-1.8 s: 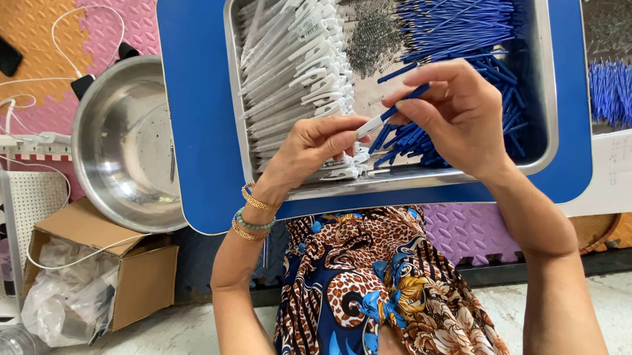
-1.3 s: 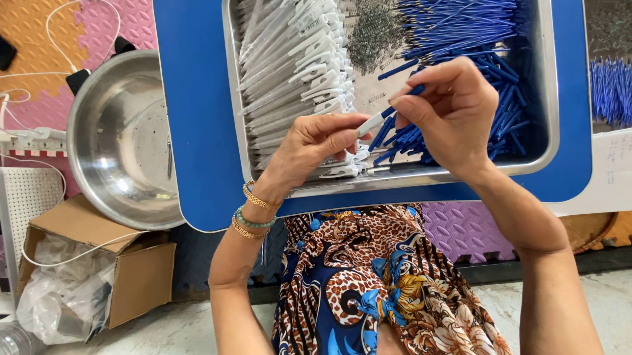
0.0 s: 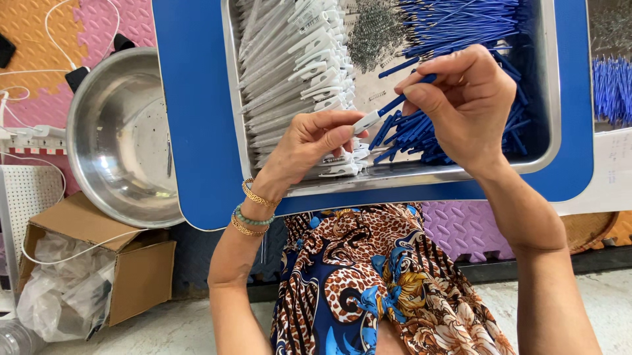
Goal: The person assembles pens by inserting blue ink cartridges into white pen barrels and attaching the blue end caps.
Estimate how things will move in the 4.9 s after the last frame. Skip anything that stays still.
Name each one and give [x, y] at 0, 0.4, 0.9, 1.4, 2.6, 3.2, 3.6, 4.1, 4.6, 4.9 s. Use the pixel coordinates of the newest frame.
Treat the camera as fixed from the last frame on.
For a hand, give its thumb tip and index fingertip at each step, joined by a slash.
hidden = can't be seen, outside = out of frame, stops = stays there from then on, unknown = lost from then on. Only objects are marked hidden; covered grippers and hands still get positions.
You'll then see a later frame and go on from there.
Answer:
blue pen end cap: [406, 96] [405, 100] [404, 105] [404, 107] [416, 108] [412, 111] [408, 112] [401, 115] [389, 113] [382, 108]
left hand: [351, 133]/[364, 118] [353, 132]/[367, 119] [355, 136]/[368, 125] [355, 136]/[369, 125] [361, 151]/[369, 124] [363, 143]/[370, 120] [363, 143]/[370, 123] [364, 143]/[371, 123] [364, 138]/[371, 117] [361, 133]/[368, 110]
right hand: [408, 84]/[430, 73] [406, 95]/[424, 85] [401, 102]/[422, 88] [404, 101]/[421, 92] [432, 88]/[453, 83] [418, 102]/[436, 94] [409, 111]/[422, 100] [403, 112]/[415, 101] [386, 120]/[393, 105] [393, 124]/[385, 100]

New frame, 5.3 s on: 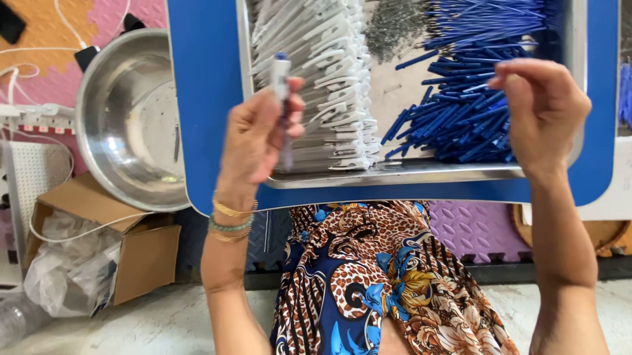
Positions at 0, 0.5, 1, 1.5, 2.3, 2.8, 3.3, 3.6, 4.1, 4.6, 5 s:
white pen barrel: [283, 110] [123, 139] [146, 117] [174, 91] stops
blue pen end cap: [281, 58] [97, 105] [129, 95] [168, 83] stops
thin blue ink cartridge: hidden hidden hidden hidden hidden hidden [422, 104] [427, 103] [421, 106] [418, 115] [406, 112]
small metal spring: hidden hidden hidden hidden hidden hidden hidden [391, 99] [392, 104] [394, 114] [378, 108]
left hand: [274, 99]/[298, 90] [113, 122]/[122, 121] [189, 100]/[191, 93] [328, 122]/[329, 107] [328, 125]/[329, 106] [345, 120]/[342, 100] [395, 113]/[398, 96] [383, 108]/[388, 94] [389, 112]/[392, 97] [389, 118]/[394, 109] [343, 117]/[344, 99]
right hand: [512, 72]/[507, 67] [457, 93]/[456, 88] [401, 85]/[408, 75] [432, 54]/[433, 42] [470, 35]/[461, 26] [408, 86]/[407, 78] [422, 112]/[417, 87] [441, 113]/[416, 84] [429, 118]/[411, 88] [409, 121]/[397, 113] [404, 115]/[394, 109]

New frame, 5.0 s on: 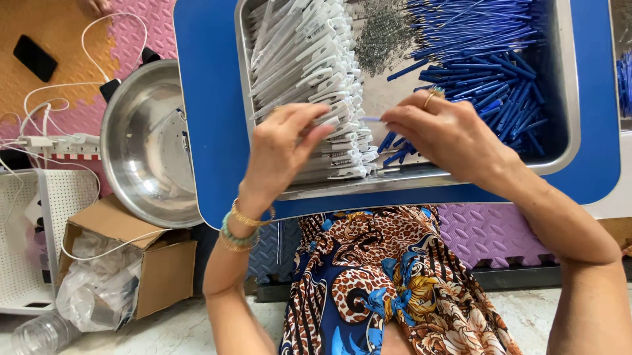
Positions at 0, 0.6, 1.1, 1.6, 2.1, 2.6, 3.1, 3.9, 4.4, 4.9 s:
white pen barrel: hidden [305, 140] [304, 138] [291, 143] [295, 150] [302, 154] [306, 156] [319, 156] stops
thin blue ink cartridge: [393, 120] [347, 121] [305, 152] [295, 160] [297, 163] [302, 169] [306, 170] hidden hidden hidden
blue pen end cap: [408, 69] [408, 69] [408, 69] [408, 69] [401, 74] [396, 67] [362, 100] [346, 123] [334, 126] [332, 128]
left hand: [334, 129]/[334, 113] [323, 139]/[323, 123] [306, 137]/[312, 112] [297, 139]/[294, 111] [293, 141]/[301, 115] [306, 143]/[314, 111] [316, 143]/[325, 115] [330, 154]/[342, 129] stops
right hand: [392, 124]/[381, 119] [364, 111]/[356, 120] [387, 64]/[390, 25] [399, 66]/[403, 55] [416, 79]/[407, 68] [402, 71]/[392, 62] [372, 104]/[357, 92] [346, 134]/[340, 118] [348, 122]/[340, 117] [347, 122]/[340, 115]

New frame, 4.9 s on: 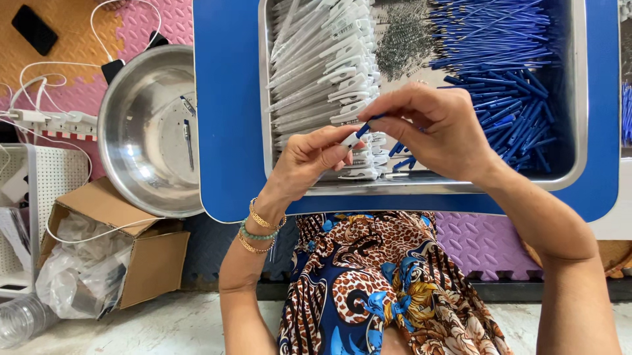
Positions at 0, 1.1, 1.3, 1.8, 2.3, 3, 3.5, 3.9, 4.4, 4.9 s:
white pen barrel: [339, 153] [167, 147] [159, 154] [164, 167] [173, 159] [194, 141] stops
blue pen end cap: [370, 123] [158, 116] [139, 114] [157, 140] hidden hidden hidden hidden hidden hidden
thin blue ink cartridge: hidden hidden hidden hidden hidden hidden [439, 184] [429, 106] [416, 57] [411, 73]
left hand: [345, 152]/[357, 126] [171, 126]/[168, 104] [158, 133]/[156, 120] [167, 158]/[168, 155] [197, 119]/[190, 106] [337, 123]/[334, 110] [337, 123]/[335, 113] [336, 129]/[344, 101] [360, 122]/[369, 114] [357, 125]/[366, 109]
right hand: [372, 121]/[366, 114] [457, 83]/[453, 65] [489, 81]/[484, 77] [471, 91]/[470, 82] [469, 62]/[462, 55] [464, 139]/[425, 136] [484, 207]/[460, 173] [461, 114]/[448, 99] [418, 73]/[421, 60] [414, 78]/[422, 68]

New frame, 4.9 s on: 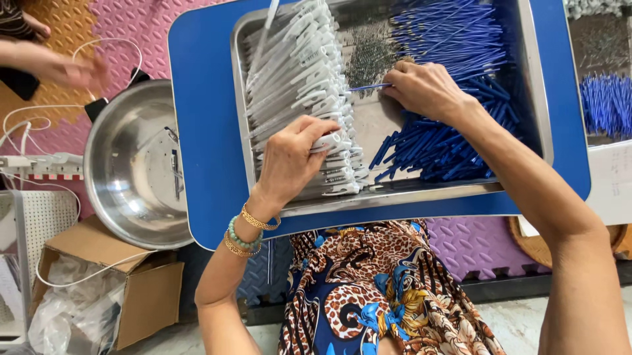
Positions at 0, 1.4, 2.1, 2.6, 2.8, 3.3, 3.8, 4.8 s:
white pen barrel: [302, 151] [268, 139] [299, 142] [302, 144] [301, 141] [310, 145] [317, 151] [320, 160]
thin blue ink cartridge: [381, 86] [438, 106] [384, 115] [385, 118] [383, 120] [386, 124] [400, 116] [394, 131]
small metal spring: hidden hidden [329, 108] [334, 110] [333, 110] [351, 117] [369, 117] [362, 140]
left hand: [331, 141]/[337, 125] [271, 104]/[268, 95] [313, 107]/[313, 95] [318, 112]/[317, 99] [321, 112]/[320, 100] [340, 121]/[343, 109] [351, 142]/[335, 119] [361, 160]/[374, 129]
right hand: [384, 90]/[391, 80] [499, 136]/[480, 109] [416, 126]/[403, 111] [413, 131]/[400, 114] [412, 133]/[399, 117] [407, 133]/[393, 118] [428, 120]/[413, 109] [473, 117]/[421, 115]

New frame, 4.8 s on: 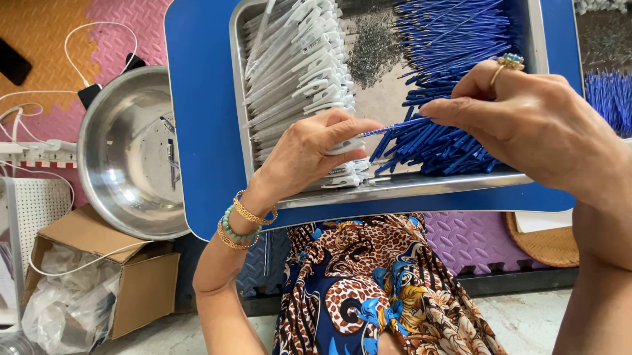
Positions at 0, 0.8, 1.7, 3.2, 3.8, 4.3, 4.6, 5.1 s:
white pen barrel: [324, 154] [322, 150] [297, 134] [317, 141] [319, 139] [319, 140] [318, 141] [139, 154]
blue pen end cap: hidden hidden [427, 77] [385, 101] [375, 109] [372, 113] [277, 116] [122, 120]
left hand: [366, 154]/[380, 123] [361, 152]/[359, 119] [318, 127]/[325, 99] [352, 131]/[350, 108] [354, 136]/[354, 108] [353, 138]/[350, 112] [344, 138]/[341, 115] [147, 134]/[133, 111]
right hand: [481, 113]/[429, 109] [395, 82]/[391, 47] [434, 82]/[436, 69] [396, 96]/[385, 88] [370, 109]/[370, 96] [357, 125]/[377, 105] [356, 138]/[348, 114] [462, 85]/[462, 64]

